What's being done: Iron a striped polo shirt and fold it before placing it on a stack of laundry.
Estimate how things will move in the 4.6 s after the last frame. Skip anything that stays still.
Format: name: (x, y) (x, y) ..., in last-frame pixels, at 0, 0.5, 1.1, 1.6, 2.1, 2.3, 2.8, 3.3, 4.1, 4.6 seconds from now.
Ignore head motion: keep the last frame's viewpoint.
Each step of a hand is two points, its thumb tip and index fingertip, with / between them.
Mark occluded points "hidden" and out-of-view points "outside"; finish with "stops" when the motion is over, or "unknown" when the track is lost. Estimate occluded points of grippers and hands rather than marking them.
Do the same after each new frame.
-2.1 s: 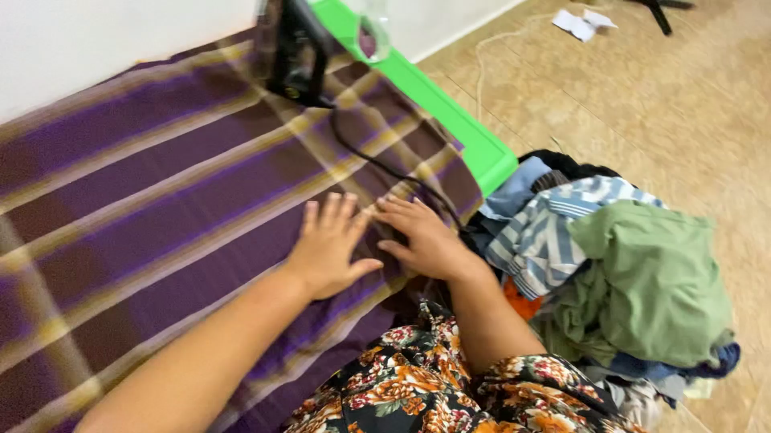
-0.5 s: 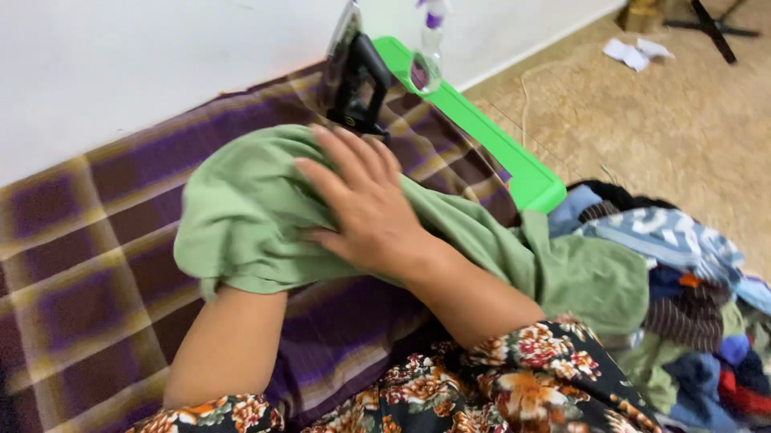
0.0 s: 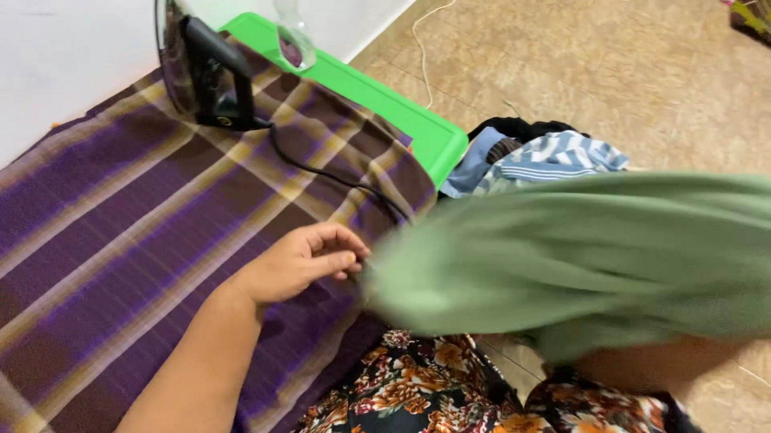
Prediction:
blue and white striped polo shirt: (554, 159) (554, 159) (408, 188) (157, 211) (186, 296) (192, 292) (192, 292) (192, 292) (225, 278) (225, 274)
light green garment: (578, 259) (617, 244) (601, 268) (601, 268) (601, 268) (601, 268) (601, 268) (601, 268) (601, 268) hidden
navy and orange garment: (530, 240) (530, 240) (551, 242) hidden hidden hidden (438, 276) (537, 237) (495, 196) (444, 245)
left hand: (347, 254)/(359, 243) (360, 239)/(367, 232) (379, 243)/(353, 174) outside (150, 283)/(104, 270) (270, 291)/(243, 247) (448, 310)/(464, 285) (469, 267)/(472, 218) (206, 265)/(196, 238) (121, 277)/(54, 267)
right hand: (584, 230)/(593, 213) (612, 209)/(626, 187) (441, 120)/(438, 134) unknown

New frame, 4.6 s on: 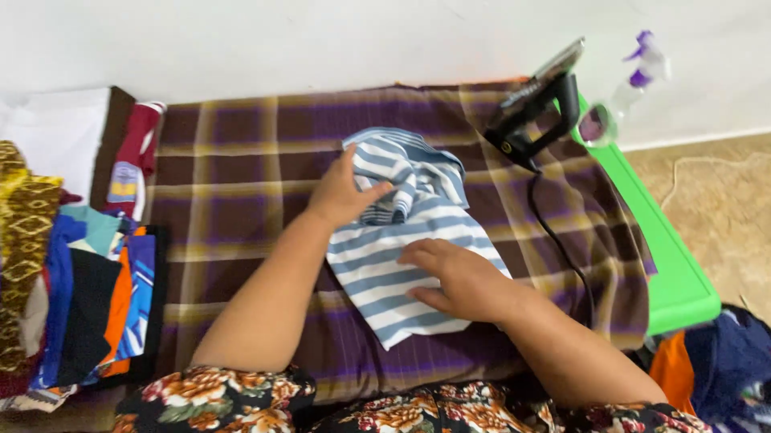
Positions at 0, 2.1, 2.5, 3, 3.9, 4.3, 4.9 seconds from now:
blue and white striped polo shirt: (407, 229) (372, 206) (375, 211) (350, 207) (343, 225) (369, 194) (349, 173)
left hand: (387, 181)/(353, 143) (226, 184)/(204, 126) (294, 300)/(285, 244) (189, 239)/(199, 237) (202, 247)/(206, 227) (192, 261)/(187, 235) outside
right hand: (416, 290)/(407, 254) outside (382, 349)/(373, 322) (572, 226)/(567, 224) (408, 217)/(400, 198) (513, 148)/(515, 138) (611, 4)/outside

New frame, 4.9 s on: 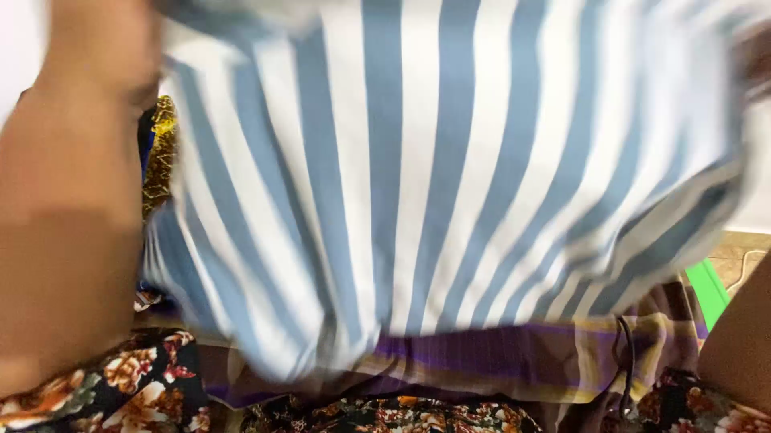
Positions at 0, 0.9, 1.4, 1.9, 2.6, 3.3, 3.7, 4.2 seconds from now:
blue and white striped polo shirt: (434, 174) (423, 189) (427, 204) (419, 203) stops
left hand: (182, 18)/(197, 14) (298, 265)/(311, 254) (301, 290)/(309, 282) (331, 152)/(332, 135) (368, 191)/(367, 190) (370, 183)/(375, 174) (381, 184)/(379, 184) (380, 185)/(377, 185)
right hand: (696, 71)/(701, 62) (554, 266)/(551, 258) (570, 287)/(559, 276) (397, 181)/(386, 173) (388, 189)/(384, 178) (391, 181)/(386, 176) stops

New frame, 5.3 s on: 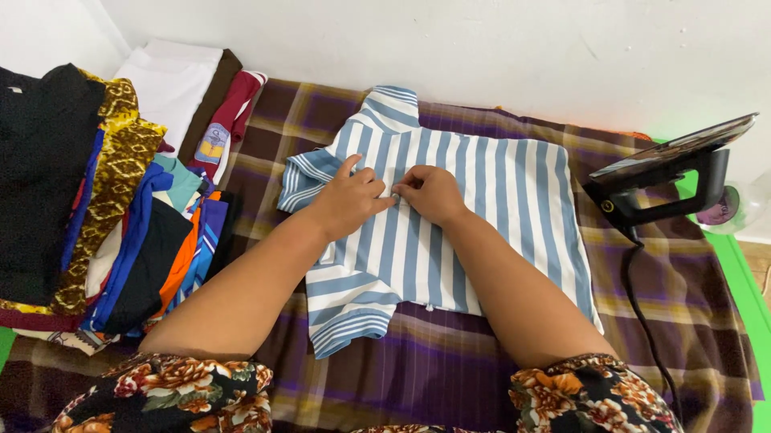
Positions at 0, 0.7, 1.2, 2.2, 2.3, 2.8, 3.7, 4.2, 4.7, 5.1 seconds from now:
left hand: (372, 202)/(391, 202) (368, 200)/(392, 204) (372, 202)/(388, 206) (364, 194)/(357, 192) (362, 194)/(357, 193) (357, 182)/(355, 183) (356, 184)/(352, 179) (350, 183)/(340, 171) (339, 180)/(328, 163) (300, 161)/(305, 152)
right hand: (396, 190)/(402, 190) (398, 187)/(403, 188) (401, 184)/(403, 188) (377, 183)/(374, 180) (375, 178)/(374, 175) (365, 178)/(367, 178) (360, 191)/(363, 189) (362, 186)/(362, 182) (364, 179)/(363, 179) (369, 180)/(368, 159)

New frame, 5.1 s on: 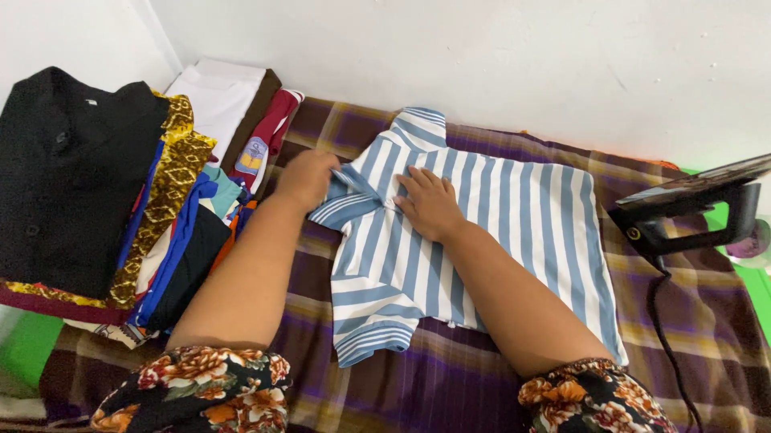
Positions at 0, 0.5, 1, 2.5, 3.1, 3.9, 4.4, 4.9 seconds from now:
black clothes iron: (687, 214) (687, 214) (687, 214) (514, 258) (494, 279) (544, 247) (501, 265) (469, 293)
left hand: (333, 175)/(338, 167) (417, 239)/(413, 193) (405, 267)/(402, 203) (387, 236)/(393, 202) (374, 240)/(381, 208) (346, 252)/(332, 253) (340, 254)/(328, 253) (341, 256)/(321, 253)
right hand: (399, 196)/(399, 176) (510, 226)/(534, 202) (621, 286)/(637, 269) (522, 252)/(520, 241) (503, 269)/(500, 258) (551, 236)/(549, 225) (514, 255)/(511, 247) (492, 281)/(486, 269)

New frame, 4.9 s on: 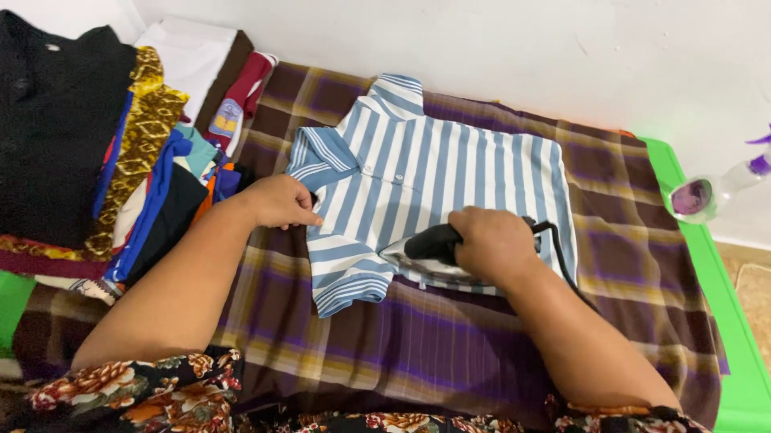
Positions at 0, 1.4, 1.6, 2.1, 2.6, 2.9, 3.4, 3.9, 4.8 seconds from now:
black clothes iron: (448, 253) (505, 229) (457, 257) (404, 236) (430, 253) (356, 262) (374, 271) (426, 237) (521, 179)
left hand: (320, 225)/(300, 223) (360, 316)/(379, 279) (375, 299)/(386, 288) (343, 326)/(348, 314) (317, 336)/(308, 338) (314, 346)/(301, 353) (324, 341)/(306, 355) (325, 343)/(306, 361) (382, 159)/(381, 137)
right hand: (469, 241)/(464, 230) (516, 224)/(515, 211) (477, 245)/(471, 233) (418, 226)/(412, 214) (441, 240)/(431, 232) (374, 251)/(369, 241) (390, 261)/(382, 252) (432, 225)/(427, 221) (526, 170)/(524, 159)

